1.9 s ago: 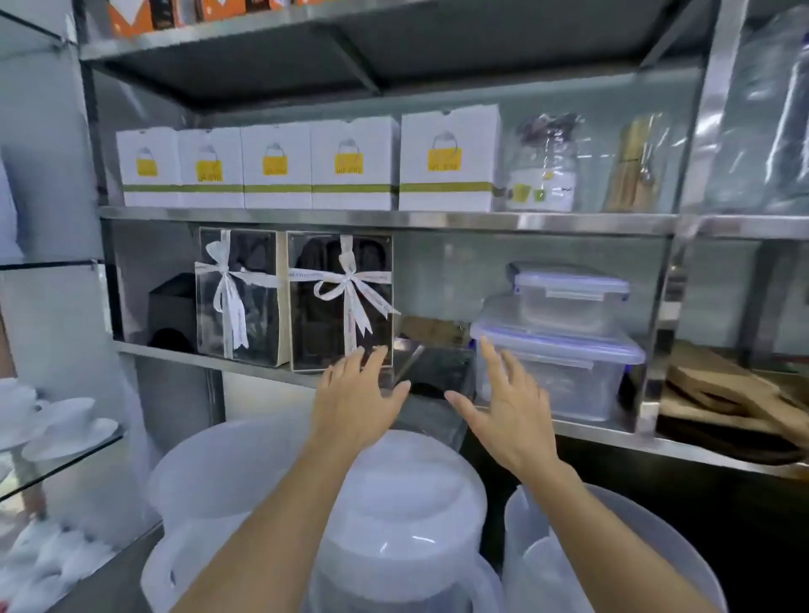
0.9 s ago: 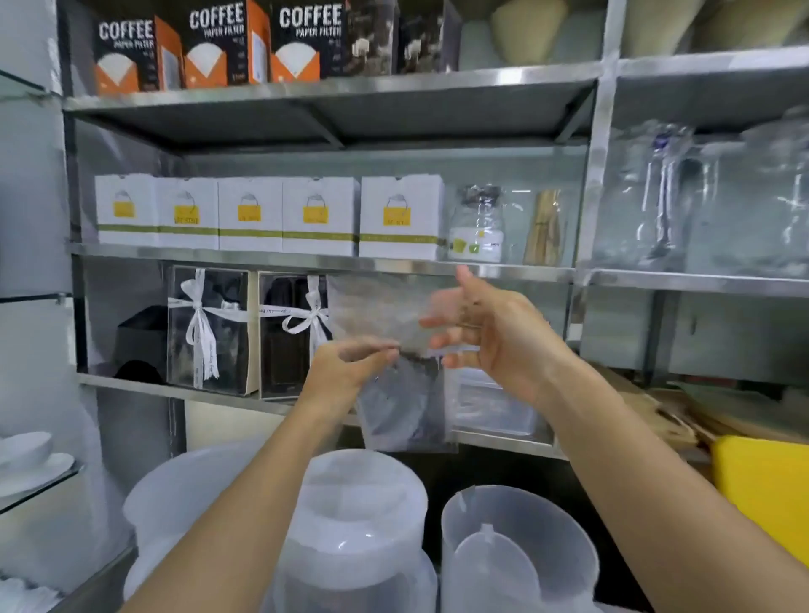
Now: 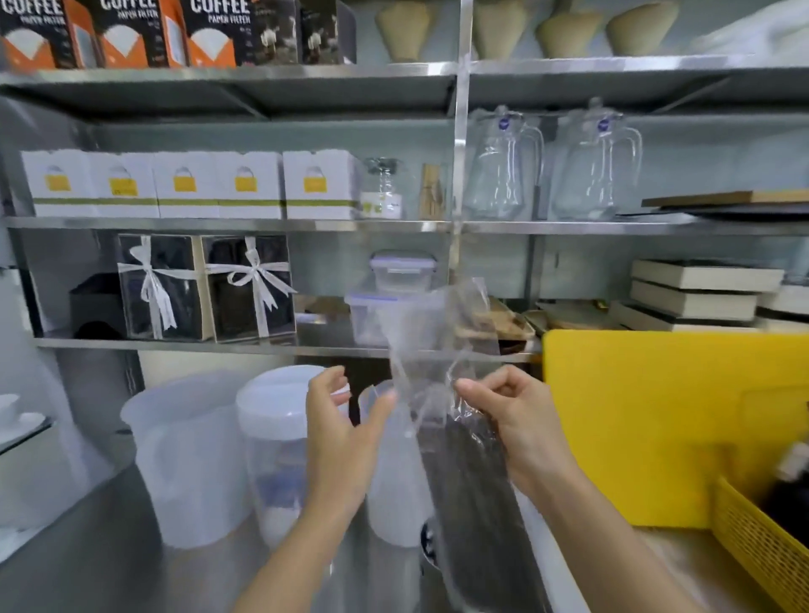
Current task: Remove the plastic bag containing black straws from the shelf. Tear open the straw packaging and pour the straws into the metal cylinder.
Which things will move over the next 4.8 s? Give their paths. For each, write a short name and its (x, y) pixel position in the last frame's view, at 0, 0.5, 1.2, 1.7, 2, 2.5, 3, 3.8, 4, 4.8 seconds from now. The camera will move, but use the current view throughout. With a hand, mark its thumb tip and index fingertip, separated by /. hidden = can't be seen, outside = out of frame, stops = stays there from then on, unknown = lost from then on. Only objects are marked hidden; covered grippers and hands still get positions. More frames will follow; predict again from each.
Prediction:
clear plastic bag: (461, 449) (509, 547) (555, 574) (482, 468) (513, 526) (554, 517) (564, 516) (597, 501) (597, 460) (609, 409)
bunch of black straws: (478, 518) outside outside outside outside outside outside outside (597, 575) (625, 545)
left hand: (395, 387)/(353, 365) (510, 485)/(484, 441) (522, 526)/(511, 541) (486, 445)/(487, 450) (470, 378)/(406, 364) (539, 432)/(523, 414) (535, 416)/(519, 414) (595, 421)/(562, 427) (537, 376)/(432, 261) (494, 350)/(495, 350)
right hand: (452, 378)/(476, 395) (510, 476)/(556, 472) (575, 466)/(613, 487) (481, 606)/(476, 482) (552, 491)/(553, 500) (558, 510)/(595, 498) (630, 535)/(622, 532) (659, 533)/(671, 540) (762, 528)/(735, 512) (722, 522)/(711, 506)

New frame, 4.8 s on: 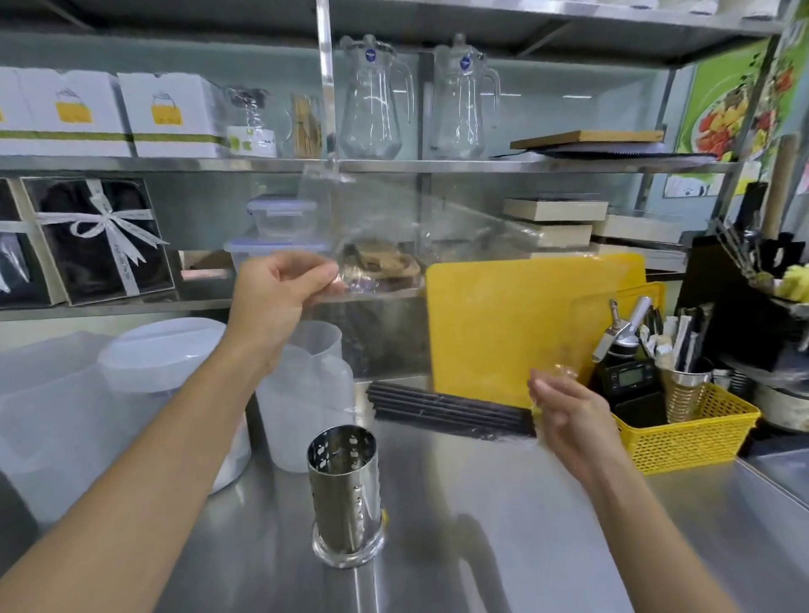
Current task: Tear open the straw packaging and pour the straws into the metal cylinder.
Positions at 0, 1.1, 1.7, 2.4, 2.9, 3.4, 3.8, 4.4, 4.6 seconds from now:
clear plastic bag: (442, 310) (411, 347) (369, 339) (281, 335) (274, 337) (288, 344) (284, 335) (298, 332) (317, 324)
bunch of black straws: (451, 412) (480, 406) (435, 401) (372, 384) (346, 422) (342, 447) stops
left hand: (336, 265)/(336, 264) (312, 358)/(299, 345) (266, 386)/(263, 381) (219, 388)/(139, 367) (208, 321)/(198, 314) (233, 309)/(226, 301) (217, 296)/(214, 284) (238, 288)/(233, 277) (269, 296)/(256, 274)
right hand: (530, 388)/(524, 379) (522, 350)/(521, 354) (470, 319)/(471, 328) (323, 286)/(331, 284) (363, 275)/(383, 243) (347, 385)/(349, 349) (340, 371)/(349, 336) (357, 375)/(369, 337) (356, 370)/(364, 347)

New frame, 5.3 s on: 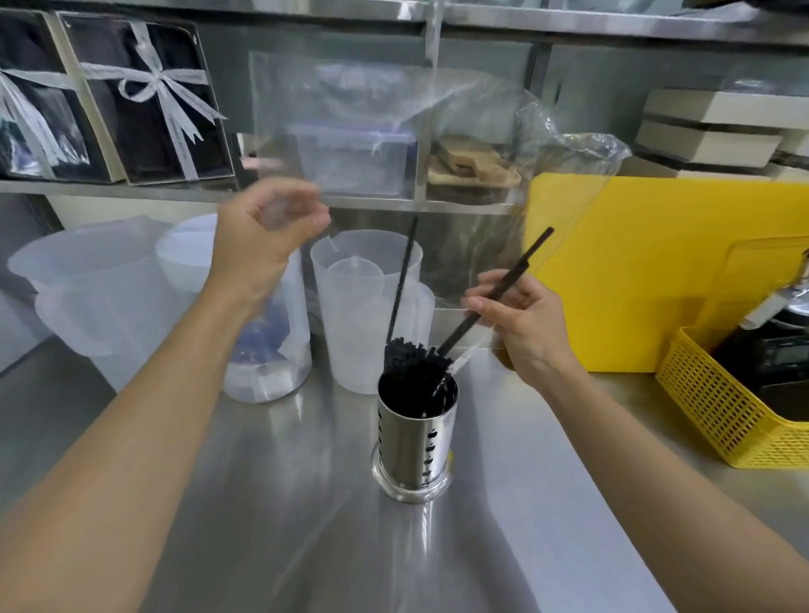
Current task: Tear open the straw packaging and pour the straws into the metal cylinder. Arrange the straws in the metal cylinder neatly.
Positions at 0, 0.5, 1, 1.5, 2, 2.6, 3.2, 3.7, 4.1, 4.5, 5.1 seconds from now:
clear plastic bag: (423, 209) (421, 191) (390, 157) (468, 200) (611, 456) outside (623, 518) stops
single black straw: (402, 281) (353, 456) (353, 456) (353, 456) (353, 456) (353, 456) (353, 456) (353, 456) (367, 442) (363, 451) (319, 355)
left hand: (329, 220)/(323, 194) (325, 211)/(322, 192) (286, 149)/(275, 127) (381, 175)/(367, 169) (538, 428)/(520, 417) (537, 546)/(513, 543) (399, 495)/(387, 501) (346, 458)/(327, 449) (350, 489)/(338, 481) (352, 463)/(334, 458) (291, 418)/(303, 414)
right hand: (466, 303)/(478, 281) (472, 285)/(482, 265) (485, 241)/(493, 221) (604, 231)/(618, 220) (744, 467)/(757, 463) (738, 602)/(746, 599) (528, 483)/(549, 441) (394, 457)/(448, 388) (394, 452)/(447, 390) (395, 452)/(446, 392) (399, 443)/(447, 384)

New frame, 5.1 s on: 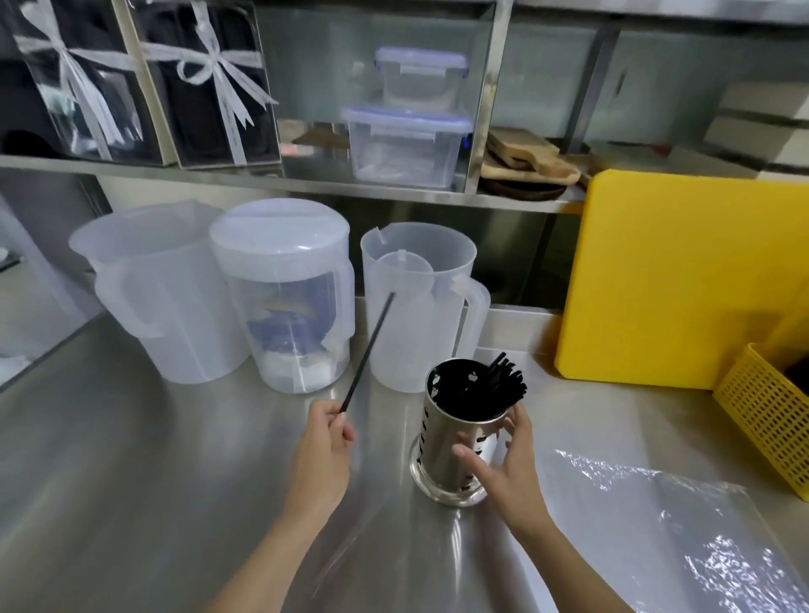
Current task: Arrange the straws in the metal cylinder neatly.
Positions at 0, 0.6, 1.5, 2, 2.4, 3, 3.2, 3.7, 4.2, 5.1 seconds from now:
bunch of black straws: (480, 387) (480, 387) (495, 386) (487, 384) (472, 379) (468, 379) stops
single black straw: (368, 351) (501, 322) hidden hidden hidden hidden hidden hidden hidden hidden
left hand: (338, 414)/(350, 412) (468, 372)/(472, 378) (521, 427)/(500, 340) (502, 384)/(504, 366) (486, 358)/(480, 334) (477, 353)/(476, 331) (474, 351)/(480, 329) (471, 356)/(465, 324) (474, 350)/(471, 343) (467, 345)/(464, 341)
right hand: (451, 450)/(499, 390) (484, 320)/(484, 307) (531, 357)/(524, 355) (496, 400)/(493, 374) (486, 362)/(489, 354) (482, 350)/(480, 354) (473, 350)/(479, 352) (467, 350)/(467, 343) (471, 335)/(466, 341) (466, 333)/(459, 332)

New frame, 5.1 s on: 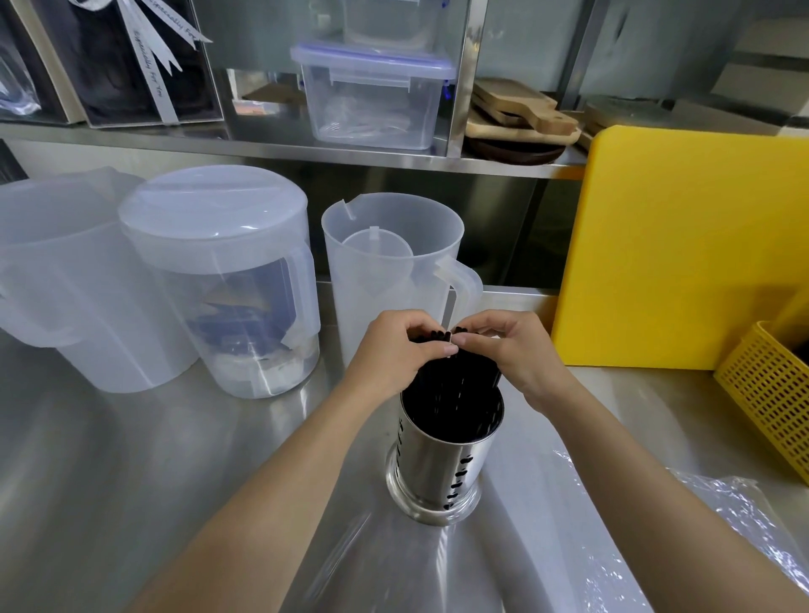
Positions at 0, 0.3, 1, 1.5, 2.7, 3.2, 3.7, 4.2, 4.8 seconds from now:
left hand: (457, 343)/(453, 339) (458, 344)/(451, 338) (462, 339)/(463, 328) (475, 302)/(463, 300) (325, 177)/(335, 171) (428, 286)/(425, 288) (438, 319)/(438, 307) (481, 357)/(492, 327) (474, 356)/(484, 336)
right hand: (454, 329)/(447, 328) (455, 331)/(448, 330) (462, 317)/(456, 314) (461, 293)/(458, 285) (496, 334)/(482, 292) (558, 222)/(553, 247) (470, 337)/(481, 329) (475, 363)/(492, 375) (474, 361)/(476, 363)

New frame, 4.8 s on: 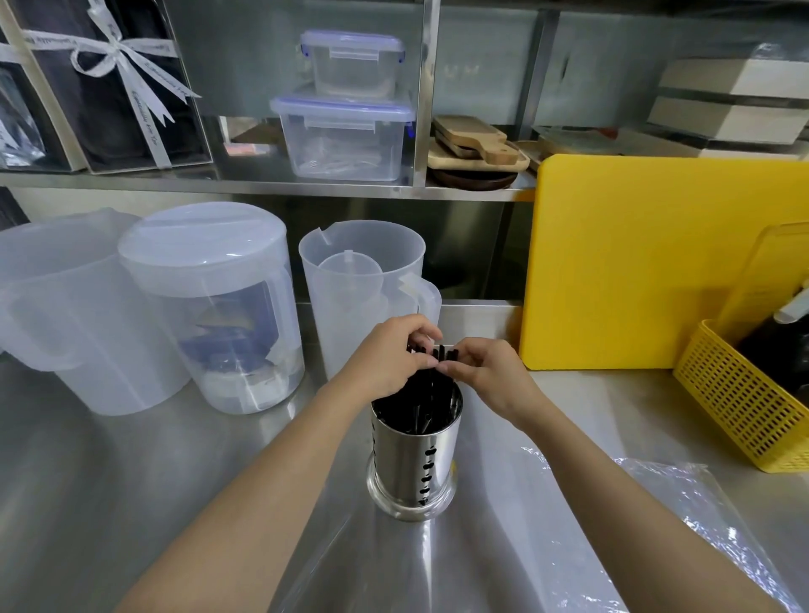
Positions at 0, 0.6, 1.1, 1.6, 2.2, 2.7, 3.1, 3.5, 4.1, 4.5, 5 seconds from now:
left hand: (436, 358)/(444, 341) (429, 358)/(434, 333) (420, 335)/(425, 314) (432, 308)/(439, 295) (375, 281)/(378, 277) (344, 313)/(353, 322) (408, 423)/(402, 384) (413, 407)/(409, 380) (407, 388)/(409, 363) (407, 377)/(405, 357) (403, 359)/(406, 347)
right hand: (435, 363)/(438, 365) (435, 364)/(443, 369) (441, 335)/(455, 346) (418, 259)/(420, 261) (415, 345)/(409, 296) (486, 269)/(477, 298) (439, 414)/(426, 388) (399, 429)/(408, 404) (414, 388)/(421, 385) (407, 384)/(419, 382) (421, 349)/(421, 356)

